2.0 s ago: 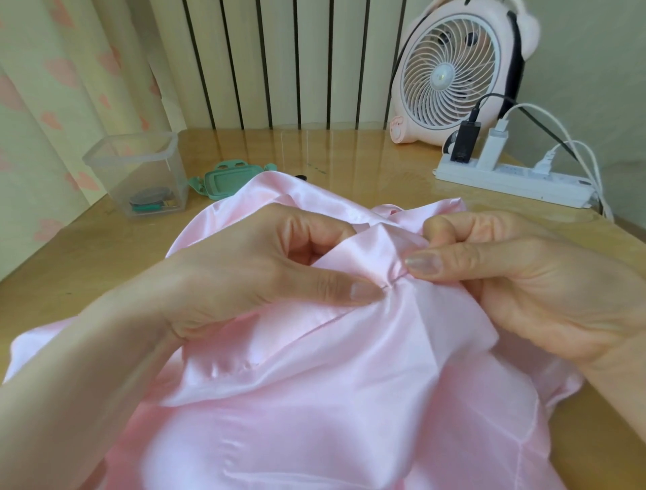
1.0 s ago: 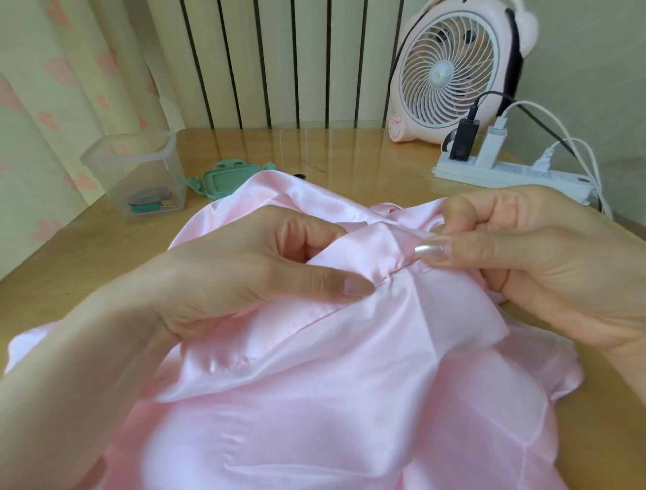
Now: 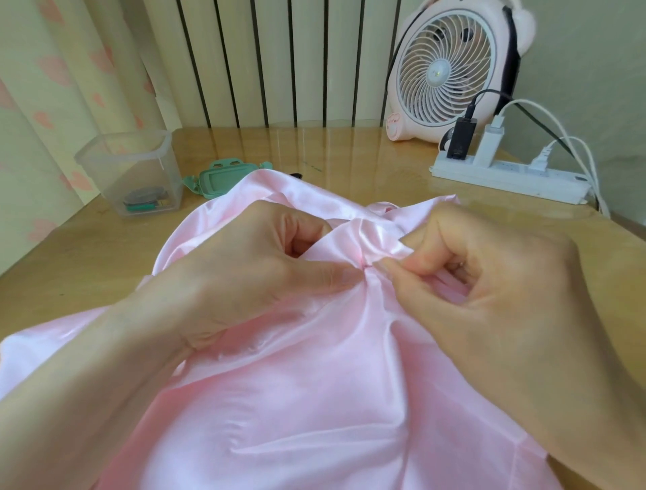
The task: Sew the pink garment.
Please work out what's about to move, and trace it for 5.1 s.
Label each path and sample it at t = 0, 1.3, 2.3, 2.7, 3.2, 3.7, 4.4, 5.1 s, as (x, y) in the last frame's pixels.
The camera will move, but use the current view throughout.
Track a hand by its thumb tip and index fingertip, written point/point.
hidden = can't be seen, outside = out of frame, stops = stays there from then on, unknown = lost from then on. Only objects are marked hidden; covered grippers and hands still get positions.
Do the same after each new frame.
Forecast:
sewing needle with thread: (369, 266) hidden hidden hidden hidden hidden (404, 256) (386, 262)

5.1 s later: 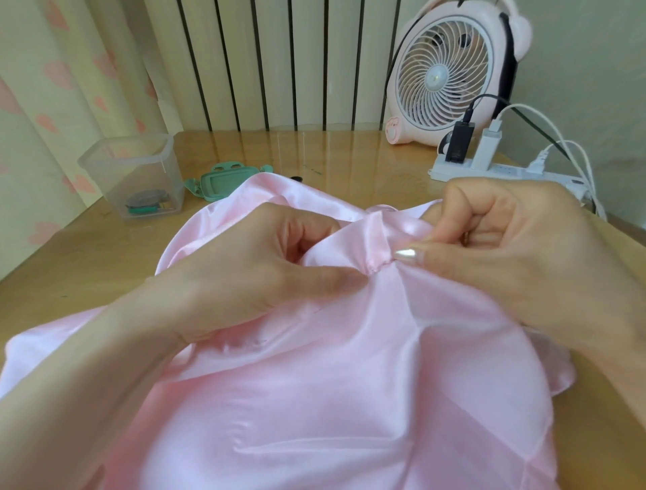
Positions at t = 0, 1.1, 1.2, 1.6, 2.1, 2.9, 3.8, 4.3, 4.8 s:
sewing needle with thread: (385, 264) (380, 271) (381, 270) (393, 265) (396, 269) (398, 268) (396, 273) (378, 279) (376, 269)
left hand: (367, 291)/(353, 289) (366, 286)/(312, 283) (372, 289)/(329, 284) (361, 293)/(354, 279) (349, 282)/(342, 282) (365, 290)/(369, 290) (338, 275)/(329, 286) (375, 296)/(334, 293) (382, 286)/(339, 282)
right hand: (399, 269)/(436, 264) (397, 295)/(428, 275) (400, 314)/(435, 273) (402, 255)/(422, 256) (426, 263)/(466, 257) (416, 264)/(456, 256) (409, 278)/(445, 264) (386, 280)/(414, 271) (367, 269)/(411, 268)

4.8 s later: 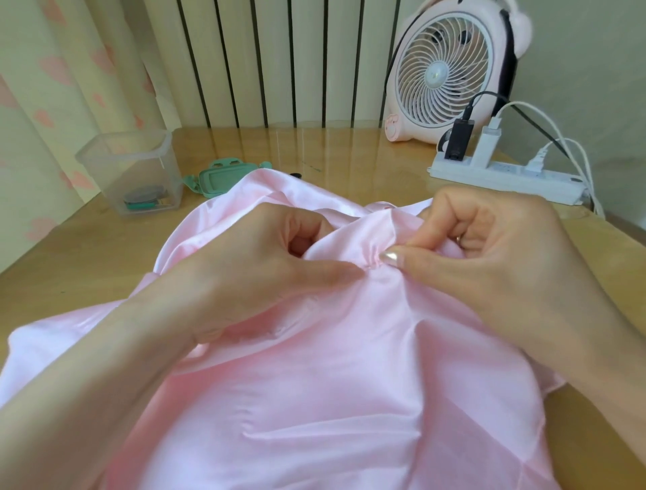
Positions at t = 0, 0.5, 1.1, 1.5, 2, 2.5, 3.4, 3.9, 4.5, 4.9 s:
sewing needle with thread: (376, 265) (386, 260) (390, 256) (389, 257) (381, 269) (388, 270) (384, 260) (382, 255) (392, 249) (391, 254)
left hand: (381, 281)/(338, 278) (358, 294)/(357, 287) (357, 281)/(342, 275) (364, 284)/(339, 273) (355, 278)/(334, 275) (361, 284)/(339, 278) (374, 271)/(339, 272) (356, 274)/(349, 279) (368, 274)/(364, 265) (334, 260)/(333, 271)
right hand: (367, 264)/(411, 264) (409, 289)/(436, 257) (407, 272)/(445, 247) (415, 254)/(454, 248) (400, 262)/(447, 262) (415, 285)/(451, 259) (369, 264)/(402, 276) (401, 257)/(435, 256) (420, 247)/(465, 248) (426, 252)/(460, 247)

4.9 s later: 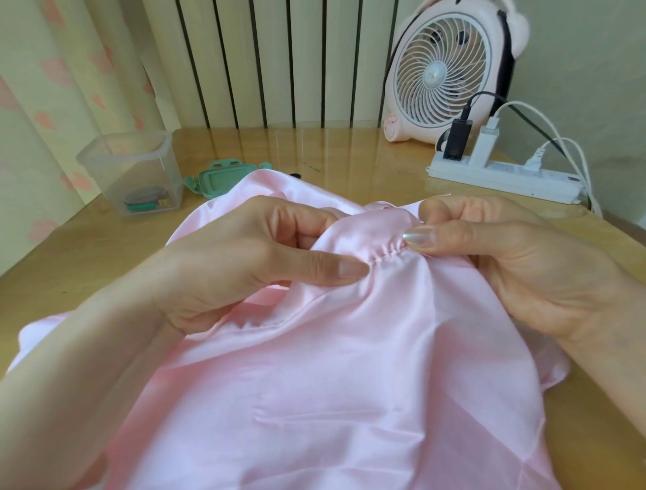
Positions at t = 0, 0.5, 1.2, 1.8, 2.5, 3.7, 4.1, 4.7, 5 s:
pink satin garment: (333, 349) (333, 348) (333, 348) (333, 350) (334, 346) (323, 334) (326, 334) (326, 324) (327, 324)
sewing needle with thread: (390, 253) (390, 254) (390, 257) (389, 258) (382, 241) (364, 207) (345, 209) (305, 174) (247, 135)
left hand: (334, 259)/(332, 270) (318, 249)/(320, 266) (323, 249)/(322, 265) (322, 250)/(321, 263) (348, 223)/(359, 204) (362, 211)/(347, 222) (341, 204)/(322, 218) (299, 142)/(298, 171) (247, 105)/(254, 144)
right hand: (424, 250)/(458, 245) (408, 276)/(455, 251) (422, 250)/(448, 253) (419, 251)/(449, 255) (404, 244)/(429, 251) (412, 237)/(395, 221) (421, 240)/(409, 223) (435, 235)/(416, 202) (444, 232)/(437, 195)

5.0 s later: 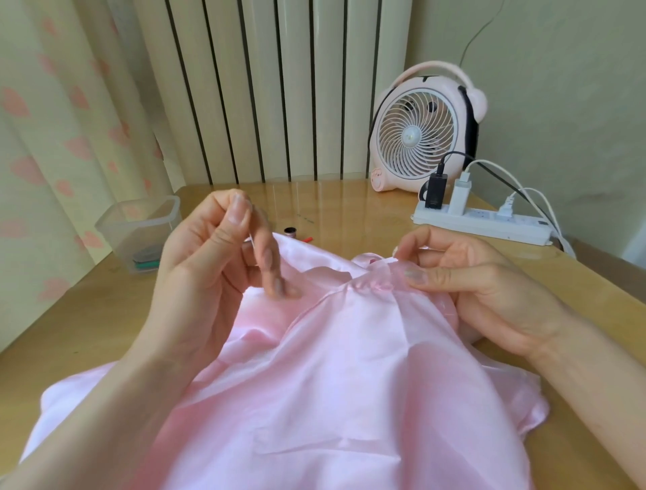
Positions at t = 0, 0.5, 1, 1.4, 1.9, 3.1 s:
pink satin garment: (318, 379) (315, 376) (316, 376) (320, 370) (332, 372) (329, 389)
left hand: (249, 201)/(254, 231) (184, 184)/(187, 208) (170, 180)/(171, 204) (283, 237)/(272, 249) (305, 330)/(307, 338) (294, 362)/(295, 364)
right hand: (413, 292)/(405, 262) (413, 293)/(408, 261) (416, 283)/(403, 263) (444, 312)/(410, 280) (455, 324)/(416, 274) (412, 297)/(412, 304)

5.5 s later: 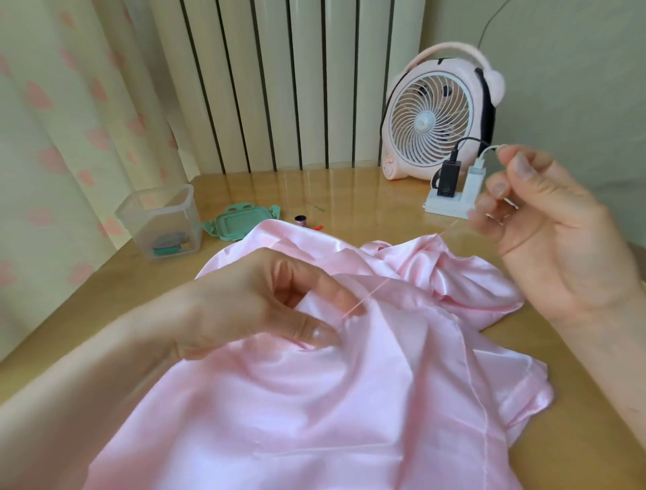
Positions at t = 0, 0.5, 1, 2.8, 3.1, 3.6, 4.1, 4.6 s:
pink satin garment: (338, 369) (328, 366) (316, 358) hidden (322, 360) stops
sewing needle with thread: (508, 167) (386, 266) (371, 282) hidden (369, 287) (367, 289) (363, 290) (362, 292)
left hand: (361, 335)/(365, 307) (371, 344)/(387, 285) (353, 343)/(374, 285) unknown
right hand: (514, 166)/(505, 158) (381, 298)/(393, 282) (385, 293)/(383, 283) unknown

